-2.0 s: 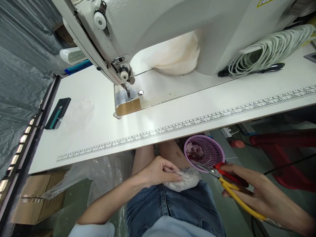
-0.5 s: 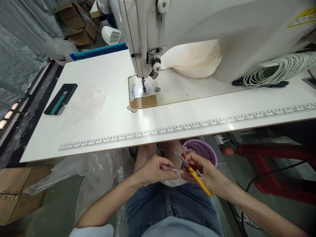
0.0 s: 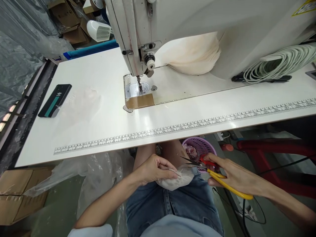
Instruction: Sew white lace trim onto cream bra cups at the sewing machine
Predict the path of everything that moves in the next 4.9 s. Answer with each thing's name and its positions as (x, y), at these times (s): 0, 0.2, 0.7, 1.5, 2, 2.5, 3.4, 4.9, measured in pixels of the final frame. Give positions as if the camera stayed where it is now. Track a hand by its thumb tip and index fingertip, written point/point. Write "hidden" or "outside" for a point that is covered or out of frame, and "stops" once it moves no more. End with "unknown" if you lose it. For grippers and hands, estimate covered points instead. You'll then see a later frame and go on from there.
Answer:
red and yellow scissors: (213, 171) (209, 177) (207, 177) (205, 176) (213, 171) (232, 106) (222, 100) (222, 100)
cream lace bra cup: (177, 178) (177, 178) (176, 176) (176, 176) (178, 175) (181, 179) (204, 190) hidden
left hand: (180, 177)/(178, 174) (181, 175)/(179, 172) (182, 173)/(178, 171) (181, 172)/(177, 170) (182, 173)/(180, 170) (185, 180)/(182, 175) (216, 206)/(195, 192) (61, 127)/(66, 118)
right hand: (206, 178)/(202, 163) (208, 189)/(201, 171) (204, 186)/(207, 178) (200, 187)/(206, 176) (206, 178)/(212, 169) (236, 109)/(229, 100) (244, 213)/(241, 205) unknown

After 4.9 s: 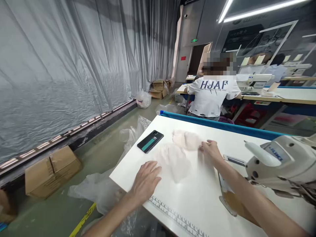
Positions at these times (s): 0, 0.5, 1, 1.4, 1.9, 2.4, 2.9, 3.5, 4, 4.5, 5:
white lace cup piece: hidden hidden hidden (167, 176) (146, 176) (215, 213) (235, 220) (218, 210) stops
white lace cup piece: hidden hidden hidden hidden (182, 167) outside outside outside outside stops
left hand: (159, 175)/(163, 168) (159, 161)/(162, 154) (156, 152)/(156, 159) (169, 167)/(166, 171) (148, 157)/(140, 166) (255, 203)/(230, 196) (251, 198)/(241, 211) (181, 202)/(197, 192) outside unknown

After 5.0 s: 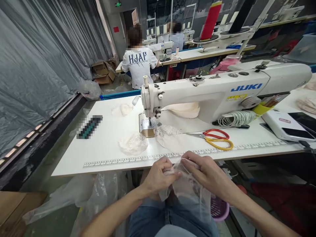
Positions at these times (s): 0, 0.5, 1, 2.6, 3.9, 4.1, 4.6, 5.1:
white lace cup piece: (133, 143) (133, 143) (133, 143) (135, 145) (149, 142) (145, 141) (149, 142) (150, 143)
sheer white mesh piece: (165, 186) (161, 188) (148, 165) (135, 148) (146, 150) (143, 147) (147, 148) (148, 149)
sheer white mesh piece: (193, 192) (187, 184) (178, 138) (168, 136) (198, 126) stops
left hand: (182, 173)/(174, 179) (176, 167)/(179, 168) (154, 138)/(158, 145) (135, 134)/(131, 136) (146, 134)/(145, 135) (144, 131)/(143, 136) (147, 133)/(145, 133) (148, 132)/(145, 132)
right hand: (183, 159)/(186, 167) (182, 154)/(189, 165) (184, 125)/(185, 131) (171, 135)/(170, 133) unknown

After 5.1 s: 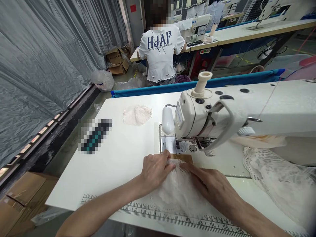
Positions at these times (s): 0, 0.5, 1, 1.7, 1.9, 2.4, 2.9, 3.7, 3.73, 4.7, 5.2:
white lace cup piece: (178, 184) (181, 182) (178, 163) (181, 158) (183, 158) (184, 157) (182, 158) (184, 159) (184, 159) (176, 147) (173, 146)
left hand: (173, 162)/(168, 158) (170, 160)/(175, 164) (177, 152)/(178, 149) (189, 192)/(181, 179) (177, 167)/(179, 169) (180, 162)/(181, 165) (179, 171)/(184, 174) (185, 176)/(189, 177) (186, 176)/(189, 177) (175, 150)/(179, 151) (175, 157)/(178, 157)
right hand: (194, 172)/(181, 165) (190, 172)/(182, 169) (189, 164)/(184, 153) (192, 182)/(188, 180) (190, 180)/(189, 176) (191, 172)/(189, 169) (199, 181)/(191, 181) (195, 187)/(193, 185) (195, 190)/(193, 186) (187, 170)/(182, 150) (193, 177)/(185, 157)

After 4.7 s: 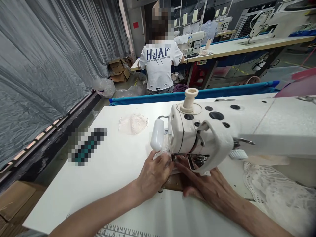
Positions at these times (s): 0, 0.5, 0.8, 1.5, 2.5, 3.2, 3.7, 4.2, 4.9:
white lace cup piece: (170, 161) (167, 160) (166, 157) (154, 188) outside outside outside outside outside
left hand: (169, 165)/(174, 165) (169, 172)/(173, 172) (166, 168)/(172, 167) (164, 209)/(168, 202) outside/(167, 232) outside outside outside outside
right hand: (182, 189)/(177, 164) (188, 199)/(179, 173) (188, 188)/(179, 168) (170, 187)/(175, 173) outside outside outside outside outside

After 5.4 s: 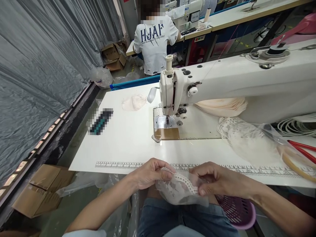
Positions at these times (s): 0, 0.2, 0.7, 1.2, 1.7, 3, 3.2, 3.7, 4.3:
white lace cup piece: (180, 188) (174, 185) (182, 184) (172, 171) (162, 139) (162, 122) (158, 121) (158, 118) (168, 157)
left hand: (174, 177)/(175, 174) (175, 174)/(176, 172) (180, 181)/(179, 175) (173, 163)/(173, 159) (165, 123)/(166, 124) (164, 123)/(169, 125) (166, 130)/(169, 133) (165, 127)/(169, 126) (170, 148)/(173, 142)
right hand: (197, 193)/(196, 193) (185, 183)/(185, 182) (188, 178)/(185, 178) (183, 161)/(175, 167) (175, 133)/(171, 138) (175, 127)/(171, 128) (175, 127)/(171, 127) (177, 126)/(172, 126) (171, 139)/(172, 142)

